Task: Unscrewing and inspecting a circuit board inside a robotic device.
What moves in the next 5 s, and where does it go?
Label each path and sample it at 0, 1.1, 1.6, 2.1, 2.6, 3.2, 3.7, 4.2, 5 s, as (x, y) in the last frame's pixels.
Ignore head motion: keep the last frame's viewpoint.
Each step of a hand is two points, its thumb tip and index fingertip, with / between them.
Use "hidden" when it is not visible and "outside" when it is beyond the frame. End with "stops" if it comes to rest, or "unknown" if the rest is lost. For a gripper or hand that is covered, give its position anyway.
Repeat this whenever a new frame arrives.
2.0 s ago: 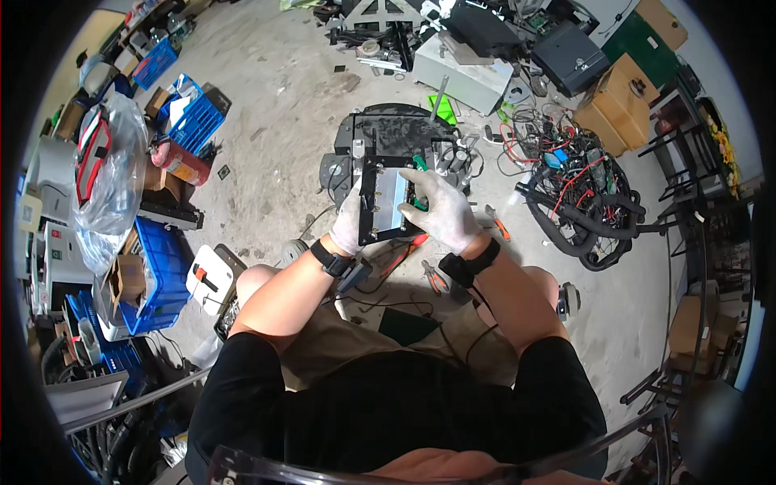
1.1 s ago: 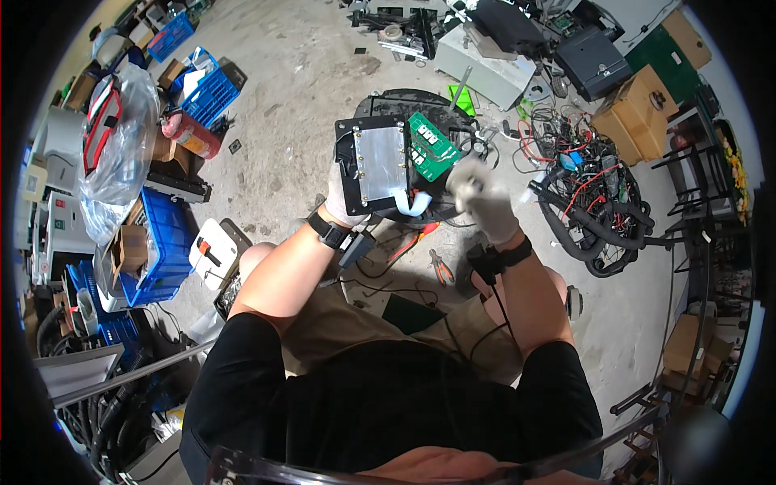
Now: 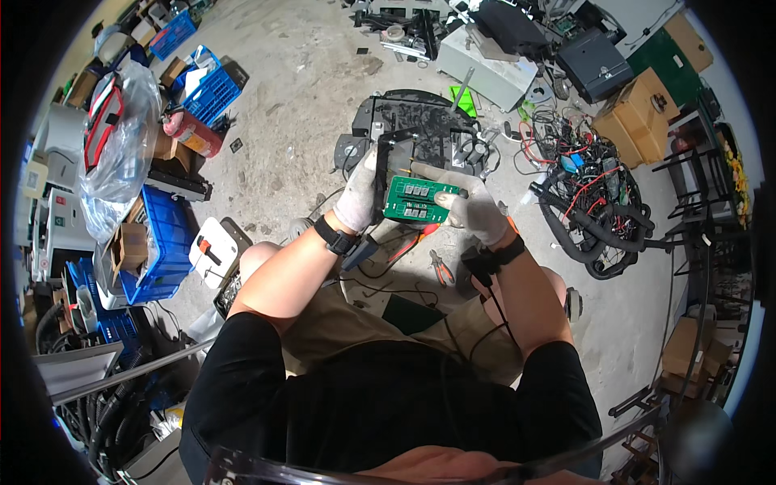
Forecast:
black-framed display panel: (383, 173) (354, 160) (345, 160) (367, 167) (385, 183) (395, 194) (399, 227) hidden hidden
green circuit board: (422, 200) (452, 160) (546, 161) (594, 302) stops
black-handled screwdriver: (458, 194) (479, 207) (526, 197) hidden hidden (466, 232) hidden hidden hidden
left hand: (377, 146)/(410, 145) (334, 138)/(364, 135) (327, 144)/(356, 137) (352, 139)/(374, 145) (382, 157)/(408, 163) (386, 160)/(414, 171) (390, 173)/(425, 202) (308, 138)/(334, 142) (423, 191)/(430, 182)
right hand: (442, 198)/(419, 181) (479, 173)/(470, 170) (554, 172)/(541, 174) (476, 177)/(468, 176) (416, 222)/(414, 211) (457, 192)/(449, 197) (424, 215)/(417, 213) (506, 94)/(489, 96) (437, 134)/(411, 142)

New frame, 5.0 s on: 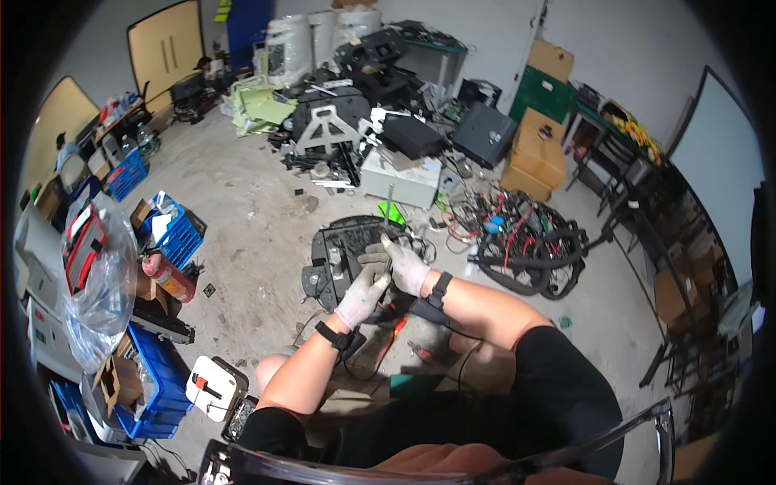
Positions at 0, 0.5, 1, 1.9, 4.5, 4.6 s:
black-handled screwdriver: hidden (324, 243) (301, 291) (349, 307) (354, 341) (354, 338)
left hand: (388, 278)/(391, 273) (323, 246)/(334, 247) (303, 292)/(305, 300) (350, 310)/(353, 315) (355, 344)/(360, 347) (354, 342)/(359, 345)
right hand: (385, 236)/(368, 250) (682, 204)/(670, 210) (556, 350)/(559, 353) (553, 338)/(561, 344) (537, 357)/(531, 359) (548, 335)/(541, 334)

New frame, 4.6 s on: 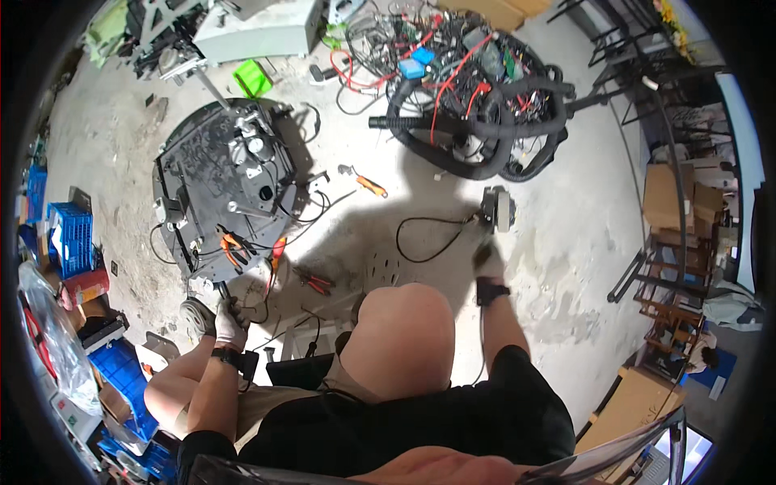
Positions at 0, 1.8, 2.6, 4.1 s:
black-handled screwdriver: (224, 293) (252, 280) (241, 286) (176, 275)
left hand: (225, 299)/(232, 300) (248, 287)/(256, 283) (243, 284)/(251, 285) (173, 271)/(174, 261)
right hand: (495, 241)/(484, 238) (255, 280)/(259, 269) (210, 229)/(210, 221) (221, 223)/(226, 212)

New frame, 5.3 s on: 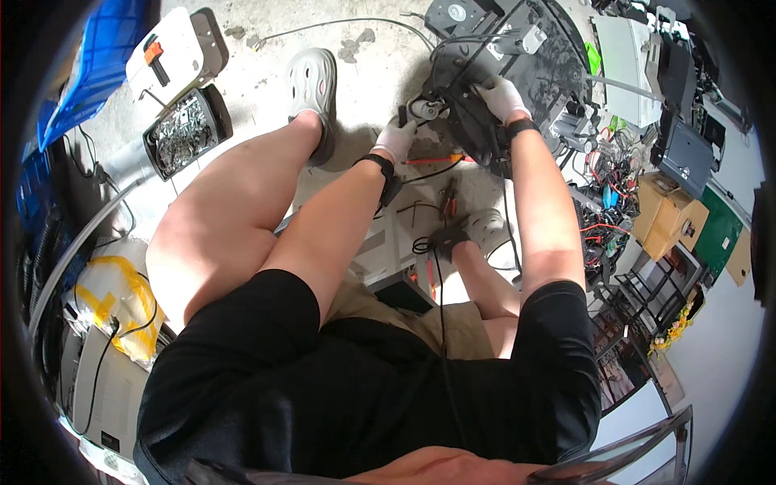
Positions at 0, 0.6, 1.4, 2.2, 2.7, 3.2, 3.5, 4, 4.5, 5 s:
black-handled screwdriver: (403, 116) (397, 118) (406, 119) (411, 146) (394, 202) (428, 183) (516, 136) (607, 157) (553, 302) (676, 383)
wheel motor with cable: hidden hidden hidden hidden hidden hidden hidden hidden (592, 257) (585, 344)
clear plastic bag: hidden hidden hidden hidden hidden hidden hidden hidden (589, 272) (579, 352)
round black robot base: (515, 75) (511, 72) (512, 80) (521, 87) (518, 102) (518, 102) (518, 102) (534, 87) (538, 83) (530, 95)
left hand: (411, 117)/(409, 119) (405, 124)/(396, 128) (413, 124)/(404, 122) (410, 158)/(400, 159) (394, 211)/(383, 199) (470, 160)/(460, 175) (520, 132)/(491, 184) (583, 152)/(544, 247) (564, 336)/(511, 365) (657, 401)/(585, 402)
right hand: (475, 85)/(483, 84) (469, 83)/(478, 83) (473, 82)/(480, 82) (495, 88)/(501, 90) (423, 181)/(427, 173) (472, 168)/(458, 155) (500, 155)/(467, 141) (529, 156)/(504, 141) (552, 154)/(510, 139) (475, 151)/(467, 152)

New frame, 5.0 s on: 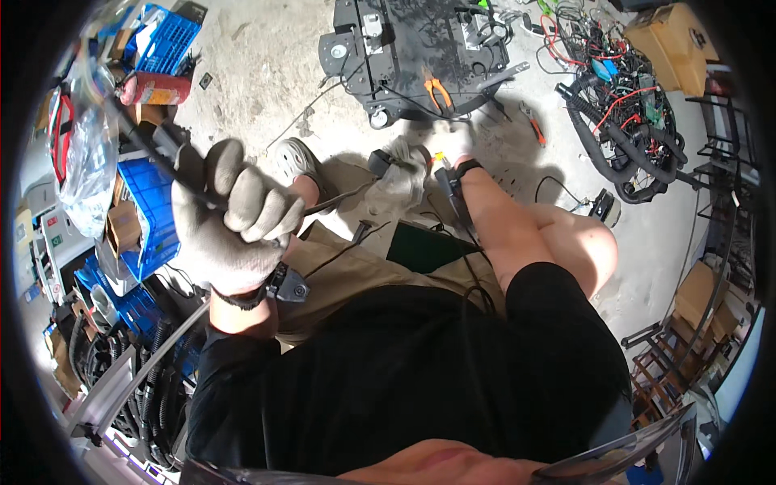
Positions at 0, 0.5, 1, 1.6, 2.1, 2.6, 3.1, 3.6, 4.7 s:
black-handled screwdriver: (176, 143) (155, 166) hidden hidden hidden (282, 56) (264, 76) (281, 86) (248, 133)
wheel motor with cable: (386, 166) (345, 195) (331, 208) (352, 193) (380, 193) (486, 140) (647, 203) (638, 258) (633, 258)
clear plastic bag: (403, 179) (332, 236) (293, 257) (438, 182) (408, 204) (479, 136) (667, 165) hidden hidden
left hand: (178, 159)/(216, 196) (161, 156)/(186, 187) (144, 160)/(176, 191) (147, 126)/(161, 149) (219, 93)/(230, 79) (279, 40)/(299, 44) (257, 59)/(276, 62) (277, 63)/(293, 76) (242, 113)/(256, 120)
right hand: (433, 125)/(433, 131) (432, 156)/(441, 150) (426, 179)/(430, 173) (429, 166)/(440, 159) (368, 155)/(375, 162) (674, 111)/(669, 157) unknown

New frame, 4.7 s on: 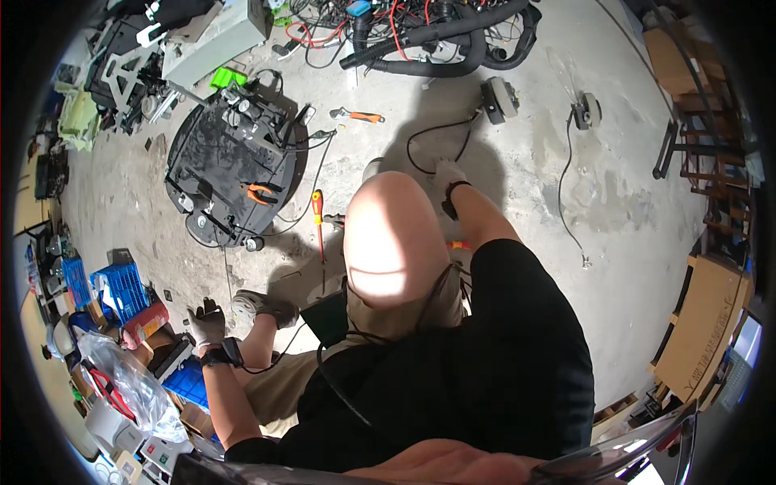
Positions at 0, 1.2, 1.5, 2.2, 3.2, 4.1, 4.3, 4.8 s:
black-handled screwdriver: (200, 316) (187, 234) (189, 245) (193, 260) (196, 283) (193, 304) (193, 303) (187, 297)
wheel motor with cable: (498, 99) (522, 240) (502, 317) (563, 85) (555, 50) stops
left hand: (186, 309)/(197, 305) (168, 227)/(183, 216) (173, 237)/(183, 220) (181, 251)/(193, 233) (184, 272)/(195, 273) (190, 302)/(196, 295) (191, 292)/(198, 288) (179, 288)/(189, 281)
right hand: (431, 177)/(437, 165) (638, 232)/(633, 255) (612, 258)/(605, 274) (664, 106)/(660, 105) (480, 273)/(482, 267) (435, 274)/(440, 260) (444, 262)/(450, 253) (465, 170)/(471, 165)

